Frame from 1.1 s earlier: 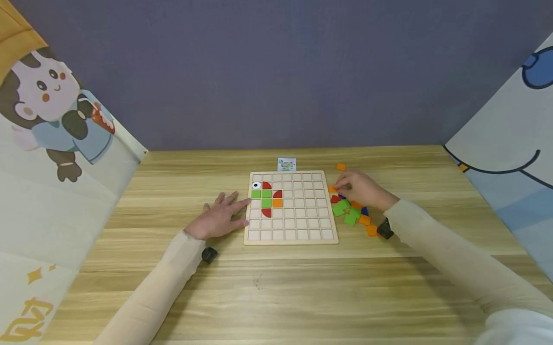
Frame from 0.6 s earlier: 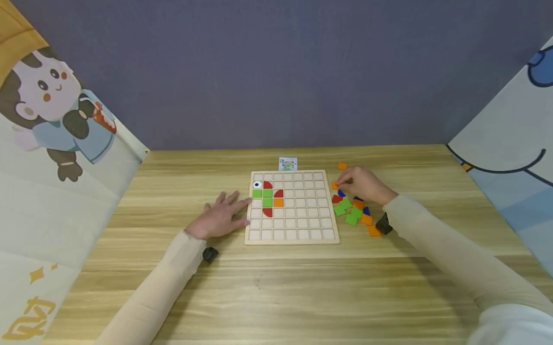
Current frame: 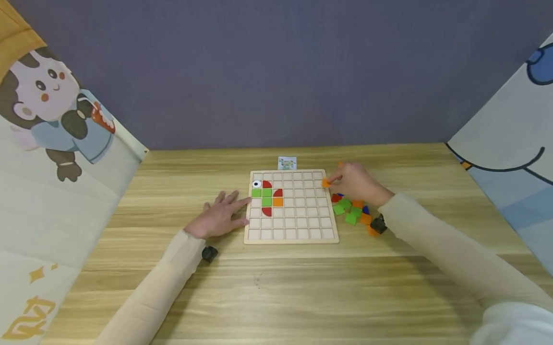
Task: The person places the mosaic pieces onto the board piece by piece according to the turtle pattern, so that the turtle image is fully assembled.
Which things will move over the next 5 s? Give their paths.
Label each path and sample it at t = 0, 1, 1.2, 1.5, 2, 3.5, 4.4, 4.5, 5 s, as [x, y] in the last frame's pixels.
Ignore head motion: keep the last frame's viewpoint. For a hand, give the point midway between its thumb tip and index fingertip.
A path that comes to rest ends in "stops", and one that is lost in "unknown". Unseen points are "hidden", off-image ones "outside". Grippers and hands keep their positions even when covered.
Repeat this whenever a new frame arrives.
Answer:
orange square tile: [326, 183] [276, 211] stops
green square tile: [345, 203] [345, 203] [345, 203] [345, 203] [344, 202] [287, 192] stops
orange square tile: [340, 165] [340, 165] [340, 165] [340, 165] [340, 165] [340, 165] [341, 166] [340, 166] [324, 171]
right hand: [331, 189] [283, 216] [287, 213] [327, 195] [348, 209] [290, 196] [345, 168] [345, 169] [327, 176]

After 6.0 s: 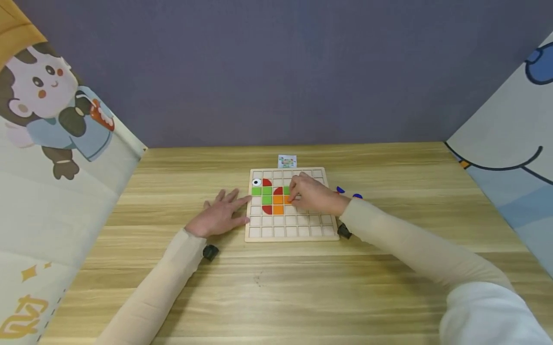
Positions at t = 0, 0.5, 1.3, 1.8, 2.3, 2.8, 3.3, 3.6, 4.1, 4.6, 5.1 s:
green square tile: [340, 206] [340, 206] [331, 201] [290, 211] stops
orange square tile: [358, 201] [358, 201] [358, 201] [358, 201] [358, 201] [358, 201] [358, 201] [357, 202] [348, 194] [321, 192] [299, 190]
right hand: [293, 205] [329, 195] [334, 206] [295, 215] [292, 214] [293, 215] [346, 188] [360, 202] [352, 196] [326, 195] [301, 194]

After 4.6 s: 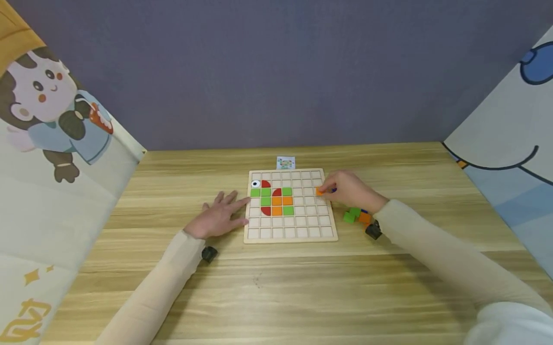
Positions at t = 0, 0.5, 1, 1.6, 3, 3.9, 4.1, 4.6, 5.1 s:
orange square tile: [320, 193] [297, 191] stops
green square tile: [355, 212] [355, 212] [355, 212] [355, 212] [303, 203] [298, 201] stops
right hand: [324, 196] [300, 195] [300, 196] [345, 205] [307, 205] [311, 203] [331, 203] [368, 220] [365, 215]

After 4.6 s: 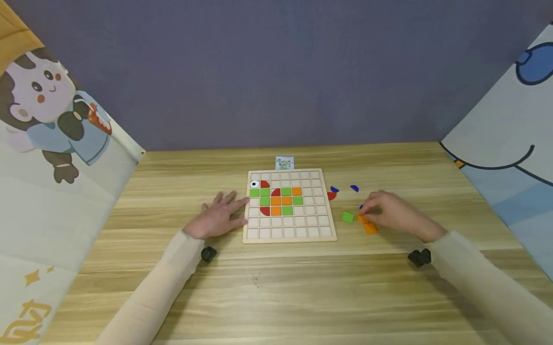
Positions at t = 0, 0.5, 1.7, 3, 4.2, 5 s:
orange square tile: [362, 218] [358, 211] [298, 211] stops
red quarter-circle tile: [332, 196] [332, 196] hidden [332, 196] [331, 194] [316, 190]
right hand: [366, 219] [363, 215] [302, 215] [336, 201] [333, 200] [316, 195]

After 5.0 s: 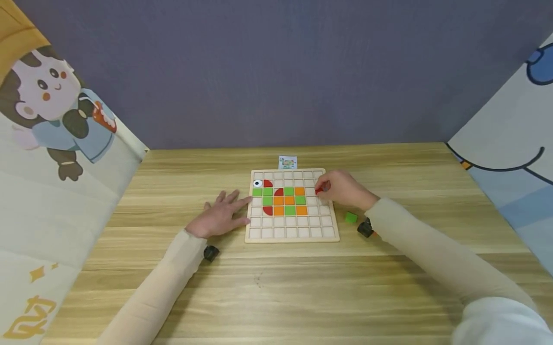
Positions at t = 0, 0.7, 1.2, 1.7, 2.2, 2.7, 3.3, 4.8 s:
orange square tile: [374, 230] [374, 230] [374, 230] [374, 230] [374, 230] [374, 230] [373, 230] [311, 201]
right hand: [320, 196] [313, 193] [339, 186] [357, 223] [357, 224] [372, 221] [377, 234] [314, 206]

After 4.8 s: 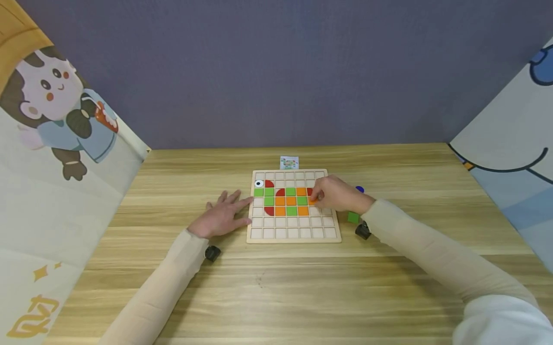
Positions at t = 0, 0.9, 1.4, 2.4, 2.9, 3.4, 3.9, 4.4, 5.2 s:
green square tile: [353, 218] [353, 218] [353, 217] [321, 210] [315, 210] stops
blue semicircle tile: [360, 189] [360, 189] [360, 189] [360, 189] [360, 189] [360, 189] [360, 189] [360, 189] [322, 200]
right hand: [316, 206] [352, 214] [360, 224] [326, 215] [320, 216] [320, 215] [346, 191] [363, 191] [325, 201]

